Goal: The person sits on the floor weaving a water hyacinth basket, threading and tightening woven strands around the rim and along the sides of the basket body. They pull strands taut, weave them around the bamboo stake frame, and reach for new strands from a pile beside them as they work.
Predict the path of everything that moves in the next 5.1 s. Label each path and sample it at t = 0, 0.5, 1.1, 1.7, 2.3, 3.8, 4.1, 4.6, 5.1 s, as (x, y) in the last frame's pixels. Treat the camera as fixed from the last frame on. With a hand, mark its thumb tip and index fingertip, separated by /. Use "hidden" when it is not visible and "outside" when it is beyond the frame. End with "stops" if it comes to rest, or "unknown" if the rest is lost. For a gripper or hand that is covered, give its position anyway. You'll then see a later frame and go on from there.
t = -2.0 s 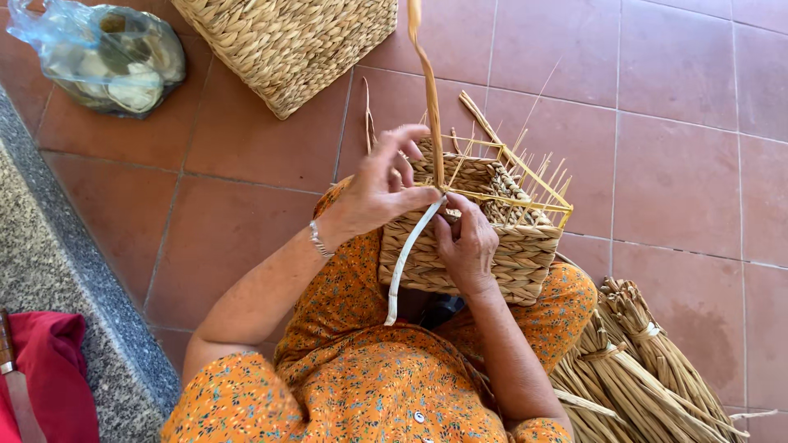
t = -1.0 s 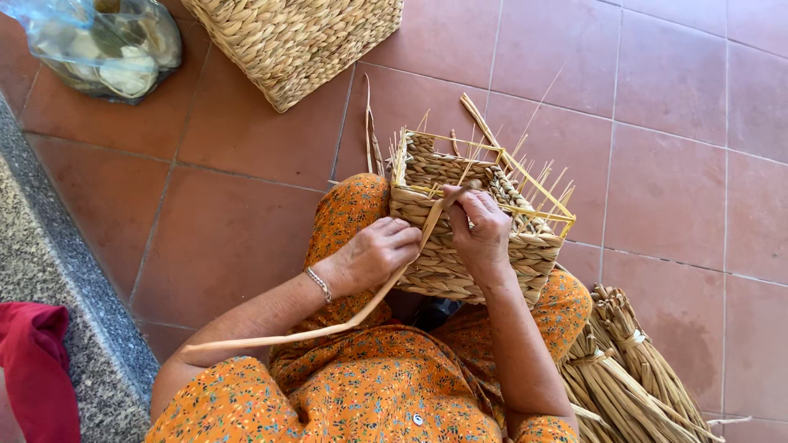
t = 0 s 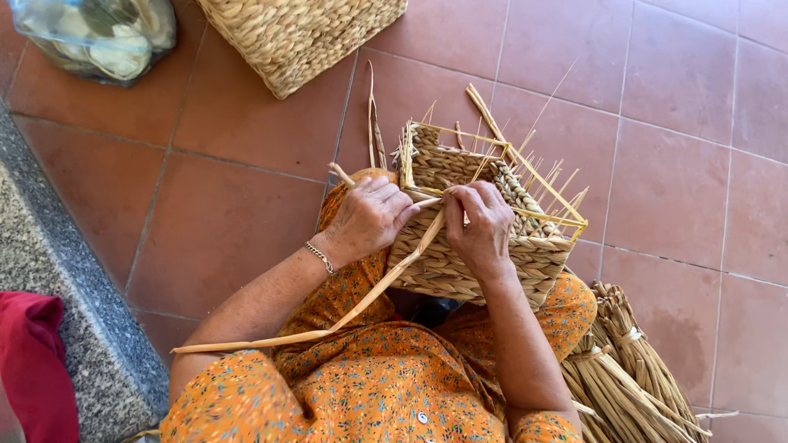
long tan hyacinth strand: (339, 326) (330, 322) (372, 188) (448, 179) (413, 225) (388, 139) (385, 138) (388, 104) (394, 93)
short pale hyacinth strand: (376, 194) (361, 214) (368, 226) (361, 227) (369, 230) (373, 212) (548, 280) stops
left hand: (416, 208)/(405, 204) (412, 264)/(416, 224) (364, 177)/(364, 158) (416, 231)/(422, 202) (426, 194)/(435, 194) (370, 93)/(362, 75) (366, 82)/(364, 60) (418, 183)/(411, 182) (405, 166)/(403, 162)
right hand: (449, 195)/(451, 191) (442, 192)/(440, 182) (424, 224)/(427, 206) (437, 238)/(434, 201) (423, 242)/(426, 214) (435, 215)/(452, 206) (474, 208)/(494, 192) (436, 209)/(458, 195) (431, 207)/(461, 208)

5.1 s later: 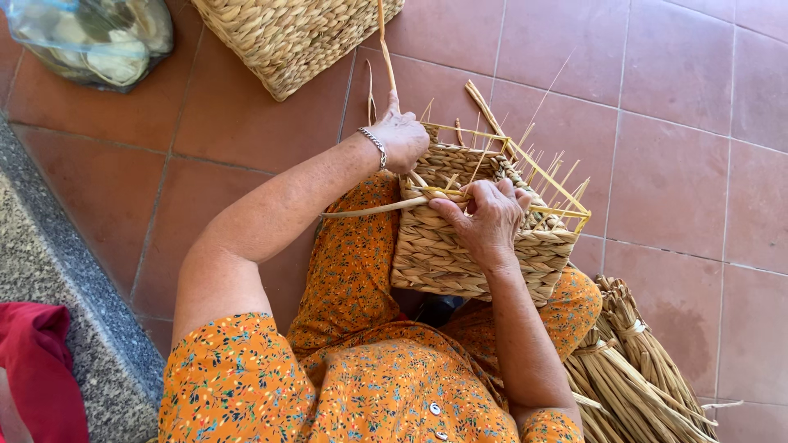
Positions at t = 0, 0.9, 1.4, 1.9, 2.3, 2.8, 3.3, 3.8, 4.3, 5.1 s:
unfinished woven basket: (480, 219) (528, 237) (527, 240) (525, 240) (524, 239) (521, 233) (513, 228) (501, 218) (491, 208) (483, 203)
long tan hyacinth strand: (393, 92) (501, 217) (496, 236) (491, 237) (484, 240) (473, 213) (453, 193) (421, 218) (346, 137) (448, 231)
left hand: (406, 165)/(404, 161) (482, 214)/(492, 210) (469, 231)/(486, 232) (470, 233)/(474, 229) (455, 241)/(456, 238) (455, 207)/(449, 205) (442, 198)/(433, 207) (414, 221)/(387, 226) (362, 142)/(333, 142) (451, 294)/(464, 276)
right hand: (433, 205)/(463, 206) (583, 189)/(580, 219) (576, 194)/(576, 224) (569, 192)/(578, 226) (553, 192)/(568, 225) (550, 183)/(558, 212) (521, 178)/(534, 205) (501, 159)/(508, 190) (484, 157)/(488, 185) (446, 213)/(439, 209)

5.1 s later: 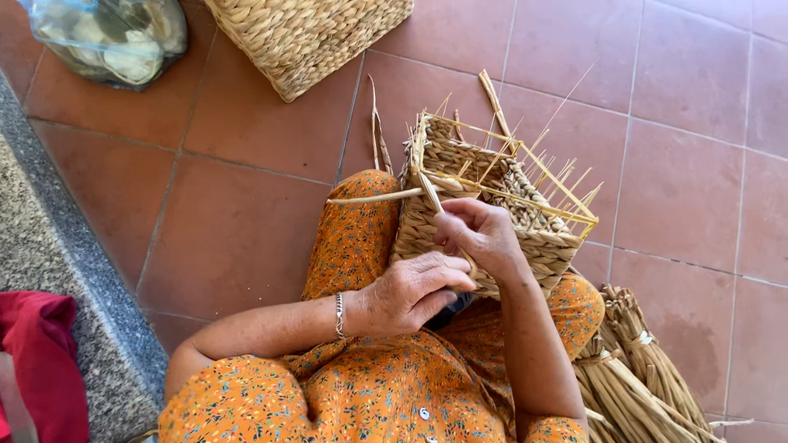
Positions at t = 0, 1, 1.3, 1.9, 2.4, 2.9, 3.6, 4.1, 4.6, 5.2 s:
long tan hyacinth strand: (451, 234) (494, 229) (481, 241) (474, 221) (502, 261) (496, 269) stops
short pale hyacinth strand: (376, 198) (378, 167) (382, 161) (395, 170) (406, 187) (414, 187) (417, 191) (415, 191) (424, 183) (461, 166)
left hand: (451, 297)/(464, 278) (416, 172)/(418, 174) (375, 157)/(375, 150) (382, 165)/(386, 147) (407, 183)/(407, 171) (426, 180)/(427, 172) (430, 181)/(429, 179) (428, 181)/(430, 165) (423, 181)/(427, 158) (432, 178)/(444, 161)
right hand: (449, 215)/(443, 211) (483, 221)/(499, 237) (470, 235)/(489, 249) (448, 185)/(441, 169) (449, 170)/(444, 165) (451, 177)/(442, 176) (449, 179)/(442, 178) (447, 180)/(441, 176) (453, 168)/(456, 166) (499, 154)/(506, 154)

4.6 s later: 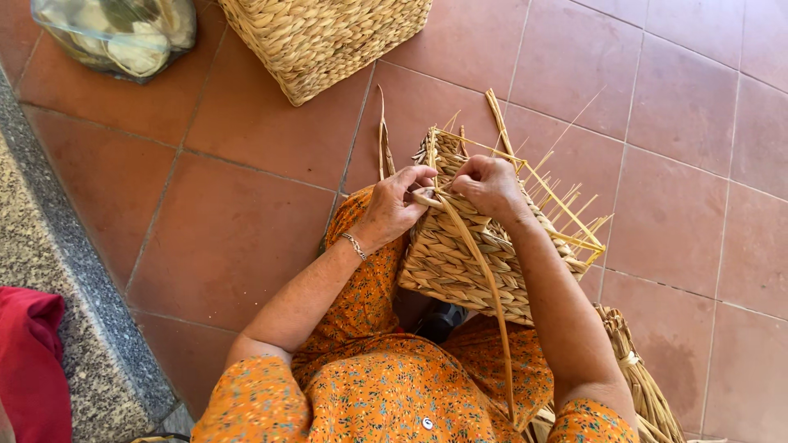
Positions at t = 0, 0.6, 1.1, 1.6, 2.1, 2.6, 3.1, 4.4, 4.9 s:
long tan hyacinth strand: (495, 293) (495, 293) (506, 301) (462, 279) (458, 287) (457, 290) (455, 292) (446, 274) (446, 274)
short pale hyacinth strand: (431, 197) (466, 181) (471, 191) (463, 178) (464, 148) (446, 194) (444, 197) (440, 219) (464, 211)
left hand: (429, 194)/(436, 172) (438, 193)/(451, 176) (449, 189)/(453, 184) (447, 179)/(455, 172) (458, 155)/(460, 155) (441, 187)/(441, 185) (444, 194)/(443, 197) (435, 200)/(431, 192) (431, 192)/(432, 194)
right hand: (458, 182)/(461, 181) (503, 172)/(509, 172) (488, 206)/(493, 198) (449, 223)/(454, 199) (443, 222)/(447, 196) (445, 224)/(446, 199) (445, 226)/(448, 204) (448, 240)/(448, 240) (488, 225)/(492, 228)

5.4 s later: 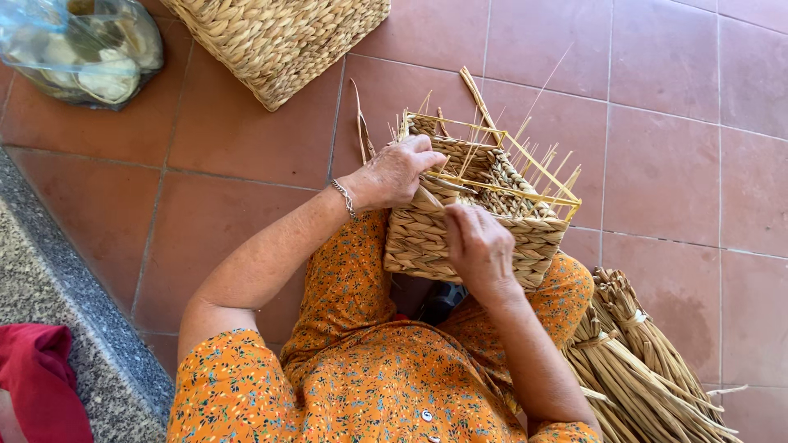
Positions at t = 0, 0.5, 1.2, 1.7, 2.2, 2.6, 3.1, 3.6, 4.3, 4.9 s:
unfinished woven basket: (474, 207) (474, 206) (474, 206) (473, 206) (473, 208) (473, 209) (473, 209) (471, 207) (465, 208) (458, 207)
long tan hyacinth strand: (453, 228) (489, 194) (493, 243) (496, 240) (493, 240) (490, 242) (489, 245) (486, 243) (467, 242) (454, 236)
left hand: (420, 171)/(441, 161) (446, 184)/(438, 174) (433, 173)/(428, 165) (435, 186)/(433, 179) (432, 185)/(436, 183) (428, 177)/(442, 181) (424, 182)/(442, 184) (430, 185)/(437, 186) (439, 172)/(440, 171) (427, 170)/(425, 172)
right hand: (445, 214)/(450, 210) (471, 174)/(477, 172) (450, 210)/(462, 222) (446, 196)/(455, 190) (444, 191)/(452, 183) (440, 196)/(442, 182) (431, 202)/(438, 187) (444, 202)/(461, 183) (455, 235)/(471, 214) (510, 255)/(541, 238)

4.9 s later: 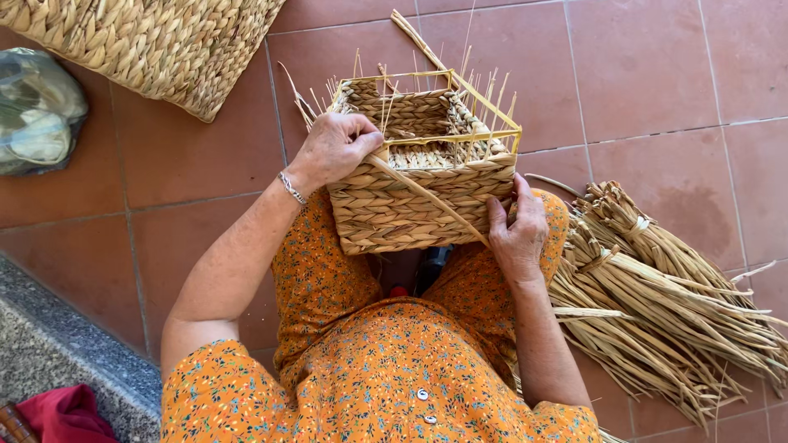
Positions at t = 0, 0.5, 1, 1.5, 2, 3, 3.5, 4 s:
unfinished woven basket: (422, 166) (432, 162) (444, 151) (434, 148) (410, 145) (327, 153) (347, 141) (309, 129)
long tan hyacinth strand: (428, 197) (440, 186) (469, 162) (436, 166) stops
left hand: (378, 138)/(378, 140) (355, 102)/(364, 104) (384, 97)/(383, 98) (359, 176)/(322, 142) (353, 184)/(315, 146) (349, 217)/(325, 179) (306, 201)/(307, 183) (314, 196)/(262, 146)
right hand: (491, 199)/(517, 173) (496, 188)/(523, 166) (515, 165)/(529, 150) (515, 161)/(513, 141) (475, 180)/(482, 153) (373, 213)/(400, 160) (390, 214)/(424, 166) (441, 147)/(449, 144)

